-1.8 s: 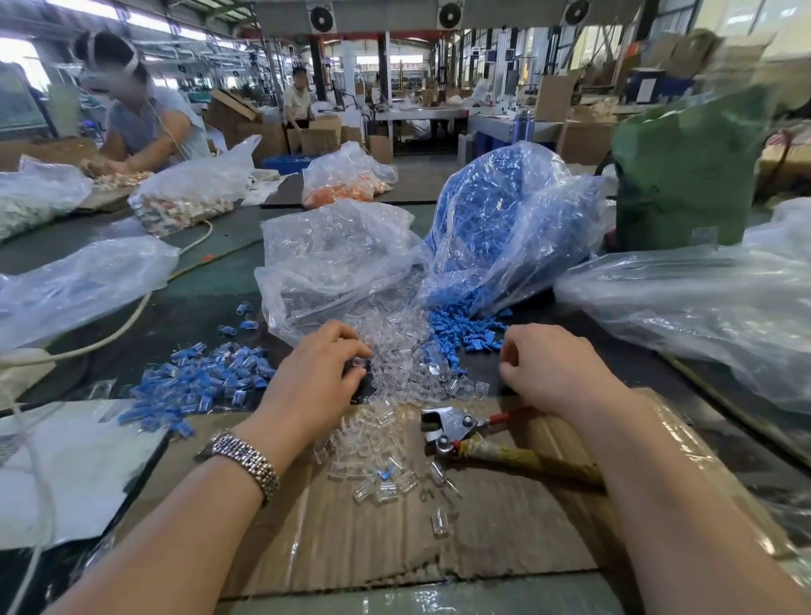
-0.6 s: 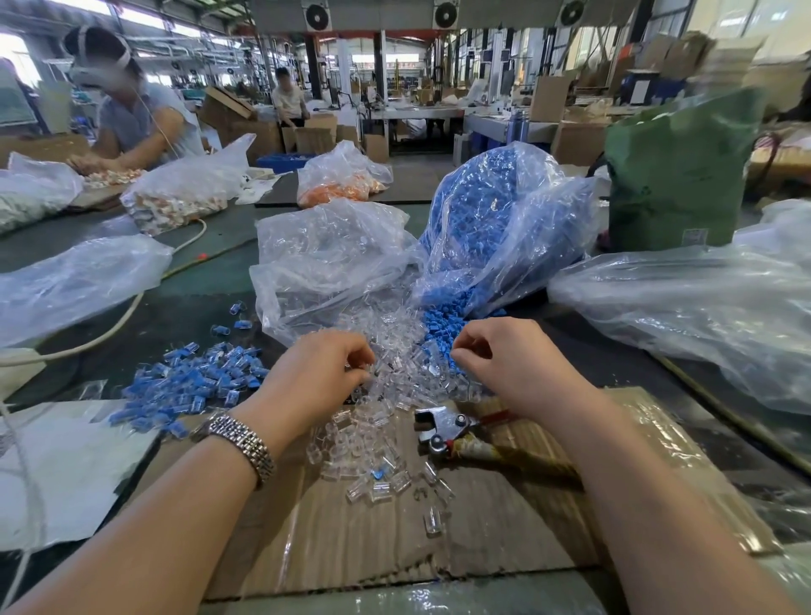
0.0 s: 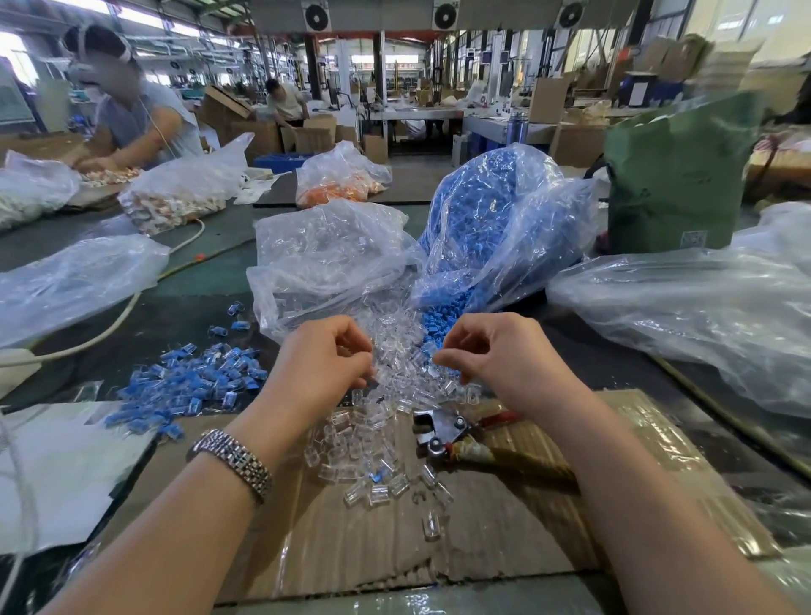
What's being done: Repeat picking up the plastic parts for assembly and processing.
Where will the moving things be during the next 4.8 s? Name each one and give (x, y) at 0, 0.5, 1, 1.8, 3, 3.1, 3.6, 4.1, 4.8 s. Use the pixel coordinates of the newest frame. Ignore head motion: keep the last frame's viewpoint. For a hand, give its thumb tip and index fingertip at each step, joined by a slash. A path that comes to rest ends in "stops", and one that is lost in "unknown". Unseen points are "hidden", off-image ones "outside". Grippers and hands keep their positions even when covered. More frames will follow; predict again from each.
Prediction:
pliers with red and taped handles: (479, 445) (479, 445) (479, 445) (479, 445) (467, 370) (468, 368) (463, 371) (454, 370) (476, 449)
clear plastic shell: (371, 358) (395, 355) (400, 356) (391, 339) (398, 335) (401, 337) (406, 339) (384, 333) hidden
small blue plastic insert: (435, 354) (421, 345) (416, 339) (400, 344) (391, 330) (396, 332) (403, 333) (379, 328) hidden
left hand: (368, 353)/(370, 352) (402, 366)/(395, 351) (396, 359)/(392, 353) (395, 359)/(402, 344) (390, 349)/(395, 323) (395, 349)/(400, 323) (404, 345)/(408, 321) (381, 342)/(382, 324) (347, 364)/(338, 355)
right hand: (430, 357)/(446, 359) (420, 334)/(424, 337) (425, 332)/(423, 333) (406, 341)/(406, 339) (455, 387)/(475, 397) (451, 382)/(468, 397) (434, 378)/(457, 395) (414, 381)/(458, 395) (440, 460)/(452, 420)

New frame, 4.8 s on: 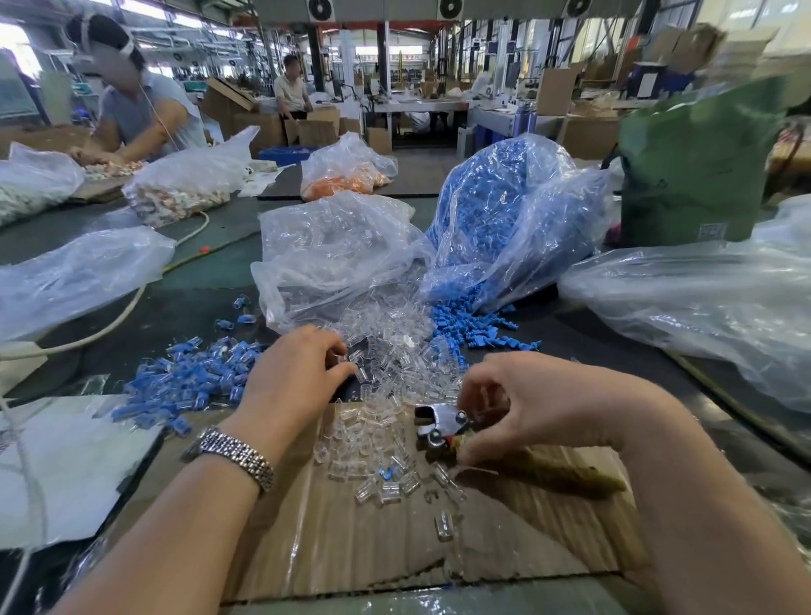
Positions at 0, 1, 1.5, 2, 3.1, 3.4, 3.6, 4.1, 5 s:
pliers with red and taped handles: (488, 446) (482, 440) (482, 440) (482, 442) (472, 365) (472, 365) (462, 361) (471, 427) (489, 442)
clear plastic shell: hidden (383, 339) (406, 346) (394, 338) (414, 334) (415, 333) (410, 332) hidden hidden
small blue plastic insert: hidden hidden (412, 343) (402, 336) (410, 327) (413, 327) (407, 326) hidden hidden
left hand: (354, 358)/(344, 349) (376, 345)/(379, 332) (396, 357)/(409, 339) (390, 352)/(400, 335) (411, 338)/(413, 315) (414, 341)/(418, 315) (405, 340)/(409, 315) (270, 347)/(285, 339) (357, 348)/(360, 333)
right hand: (451, 457)/(462, 416) (460, 320)/(460, 326) (418, 343)/(419, 343) (489, 484)/(482, 418) (445, 375)/(478, 400) (444, 369)/(474, 397) (428, 365)/(469, 392) (472, 459)/(481, 417) (501, 373)/(490, 364)

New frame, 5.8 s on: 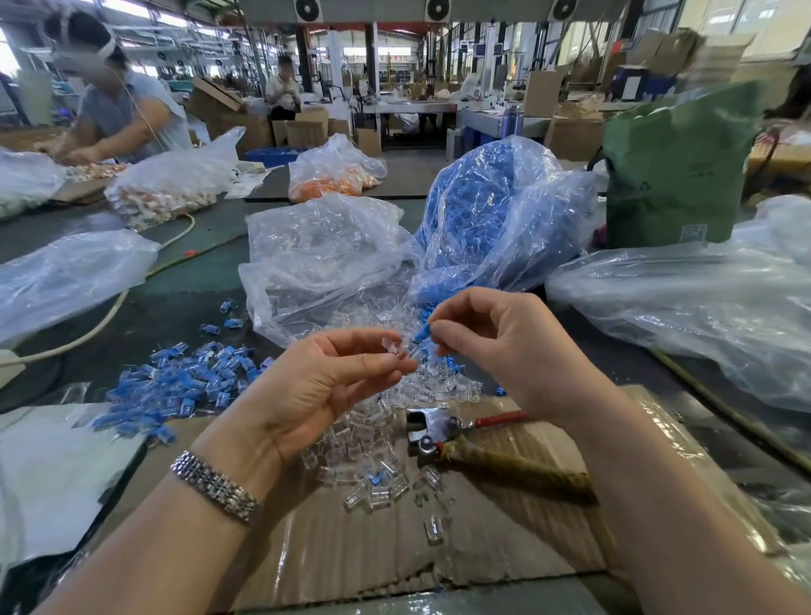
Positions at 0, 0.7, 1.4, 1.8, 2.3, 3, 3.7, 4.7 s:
pliers with red and taped handles: (479, 444) (479, 444) (472, 364) (464, 367) (456, 366) (463, 436) (481, 447) (481, 447)
clear plastic shell: (394, 347) (394, 349) (381, 332) (406, 336) (406, 344) hidden hidden hidden
small blue plastic insert: (423, 332) (407, 347) (385, 323) (401, 330) (402, 338) hidden hidden hidden
clear plastic shell: hidden hidden hidden hidden hidden hidden (334, 353) (407, 353)
small blue plastic insert: hidden hidden hidden hidden hidden hidden (496, 387) (414, 343)
left hand: (392, 367)/(402, 343) (392, 370)/(404, 351) (381, 342)/(381, 320) (400, 345)/(400, 321) (401, 350)/(403, 327) (291, 356)/(307, 338) (330, 343)/(330, 342) (398, 364)/(412, 349)
right hand: (432, 332)/(429, 331) (416, 369)/(423, 342) (458, 382)/(479, 391) (435, 380)/(474, 397) (414, 370)/(456, 393) (459, 476)/(471, 424) (510, 384)/(486, 385) (426, 342)/(422, 337)

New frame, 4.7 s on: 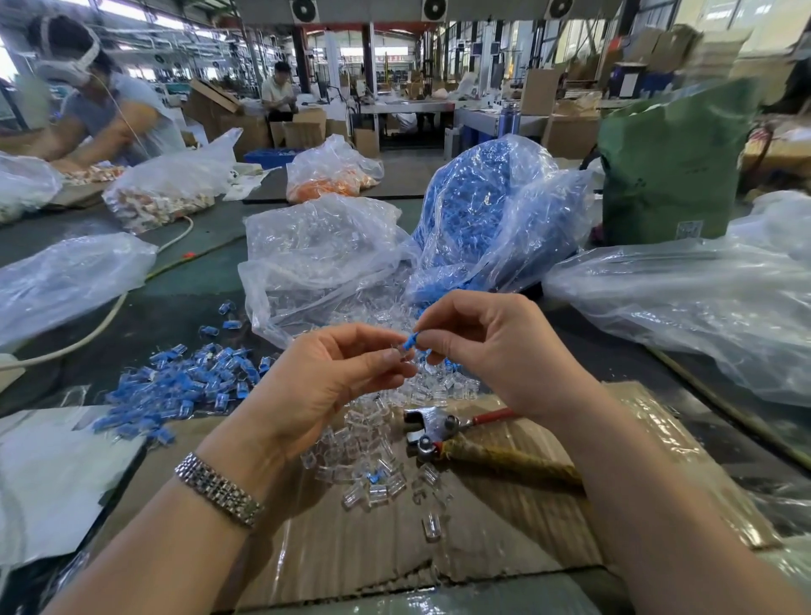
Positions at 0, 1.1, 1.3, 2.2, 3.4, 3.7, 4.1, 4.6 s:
pliers with red and taped handles: (476, 444) (473, 397) (466, 365) (451, 364) (484, 444) stops
clear plastic shell: (402, 351) (375, 332) (396, 333) (400, 341) hidden hidden hidden hidden
small blue plastic insert: (409, 341) (376, 325) (391, 326) (395, 336) hidden hidden hidden hidden
clear plastic shell: hidden hidden hidden hidden (350, 360) (371, 354) (388, 347) (396, 344)
small blue plastic insert: hidden hidden hidden hidden hidden hidden (435, 337) (404, 345)
left hand: (393, 362)/(407, 347) (367, 340)/(378, 320) (383, 341)/(392, 318) (394, 350)/(400, 328) (346, 362)/(353, 357) (368, 360)/(368, 351) (381, 366)/(390, 346) (391, 365)/(400, 344)
right hand: (421, 340)/(416, 335) (457, 417)/(482, 418) (442, 384)/(461, 394) (408, 367)/(451, 391) (485, 331)/(470, 331) (458, 363)/(451, 362) (436, 339)/(437, 338) (416, 345)/(410, 341)

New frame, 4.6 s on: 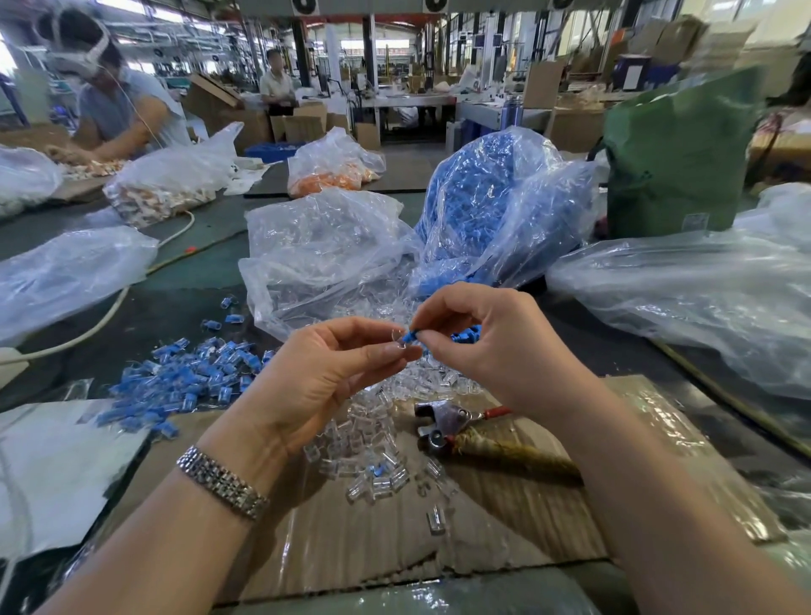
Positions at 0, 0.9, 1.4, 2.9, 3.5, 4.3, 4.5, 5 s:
pliers with red and taped handles: (485, 437) (472, 362) (464, 361) (484, 441) stops
clear plastic shell: (399, 337) (387, 324) (403, 332) hidden hidden hidden hidden hidden
small blue plastic insert: (408, 337) (382, 317) (401, 324) hidden hidden hidden hidden hidden
clear plastic shell: hidden hidden hidden hidden (371, 349) (391, 342) stops
small blue plastic insert: hidden hidden hidden hidden hidden (425, 331) (403, 341) (402, 346)
left hand: (394, 358)/(403, 337) (378, 338)/(383, 314) (401, 337)/(402, 314) (349, 358)/(362, 349) (367, 354)/(372, 342) (390, 364)/(396, 348) (394, 367)/(400, 351) (396, 362)/(404, 341)
right hand: (420, 337)/(414, 334) (453, 384)/(480, 392) (431, 374)/(462, 384) (477, 337)/(473, 342) (488, 353)/(455, 329) (425, 334)/(430, 329) (410, 338)/(417, 328) (405, 347)/(407, 346)

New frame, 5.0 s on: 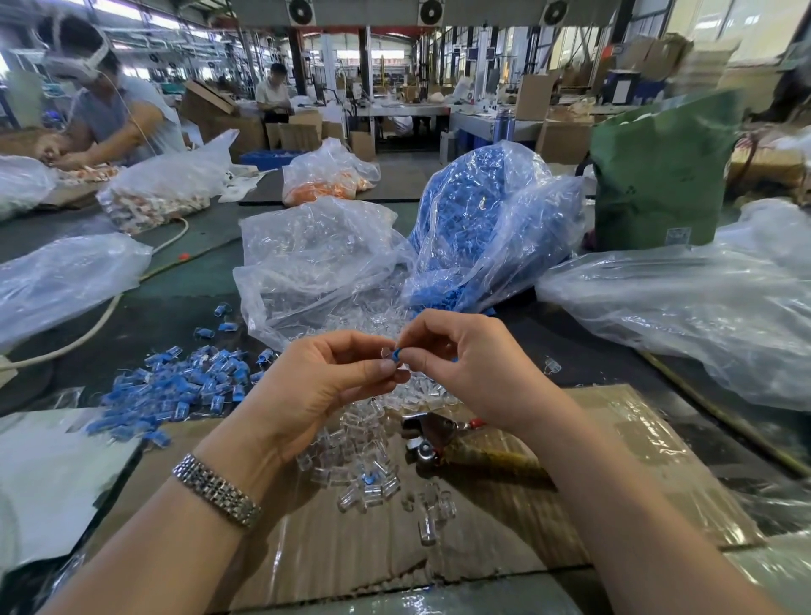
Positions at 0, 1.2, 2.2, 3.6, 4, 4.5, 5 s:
pliers with red and taped handles: (473, 449) (462, 373) (464, 412) (476, 449) stops
clear plastic shell: (388, 356) (395, 341) (325, 328) hidden hidden hidden hidden
small blue plastic insert: (395, 356) (391, 333) (321, 321) hidden hidden hidden hidden
left hand: (389, 372)/(397, 351) (387, 354)/(391, 326) (326, 338)/(325, 318) (360, 352)/(369, 335) (370, 343)/(385, 332) (375, 355)/(389, 337) (370, 352)/(379, 339)
right hand: (399, 357)/(400, 356) (438, 386)/(466, 405) (451, 442)/(483, 416) (453, 345)/(458, 341) (399, 326)/(400, 325) (390, 339)/(388, 339) (426, 424)/(429, 378)

